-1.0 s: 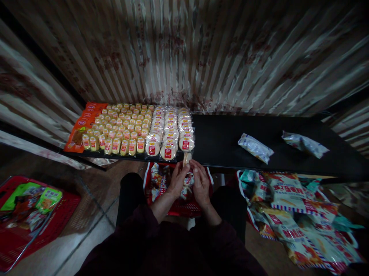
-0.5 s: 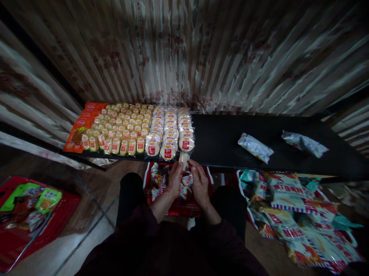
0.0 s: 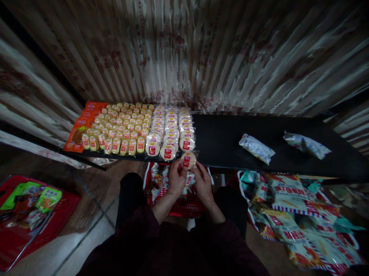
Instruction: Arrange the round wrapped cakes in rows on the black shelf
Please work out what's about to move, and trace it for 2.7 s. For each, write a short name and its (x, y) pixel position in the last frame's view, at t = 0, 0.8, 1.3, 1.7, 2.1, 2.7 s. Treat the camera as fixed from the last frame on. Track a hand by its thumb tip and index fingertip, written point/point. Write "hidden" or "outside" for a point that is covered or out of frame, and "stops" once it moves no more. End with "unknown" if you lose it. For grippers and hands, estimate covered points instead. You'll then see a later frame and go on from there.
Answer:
round wrapped cake with red label: (188, 161) (191, 153) (190, 152) stops
left hand: (185, 169)/(185, 161) (185, 165)/(188, 154) (187, 167)/(187, 153) (188, 169)/(191, 155) (187, 172)/(190, 158) (188, 173)/(190, 159)
right hand: (194, 166)/(193, 160) (198, 158)/(198, 153) (197, 155)/(197, 151) (196, 155)/(195, 150) stops

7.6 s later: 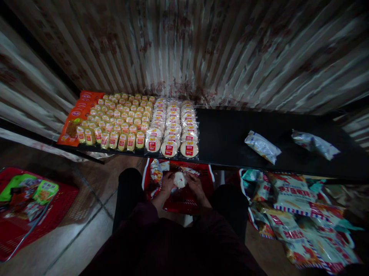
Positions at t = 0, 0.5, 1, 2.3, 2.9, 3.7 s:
left hand: (175, 175)/(175, 173) (177, 172)/(175, 171) (177, 172)/(174, 172) (179, 174)/(177, 174) (180, 181)/(179, 178) (175, 179)/(178, 174)

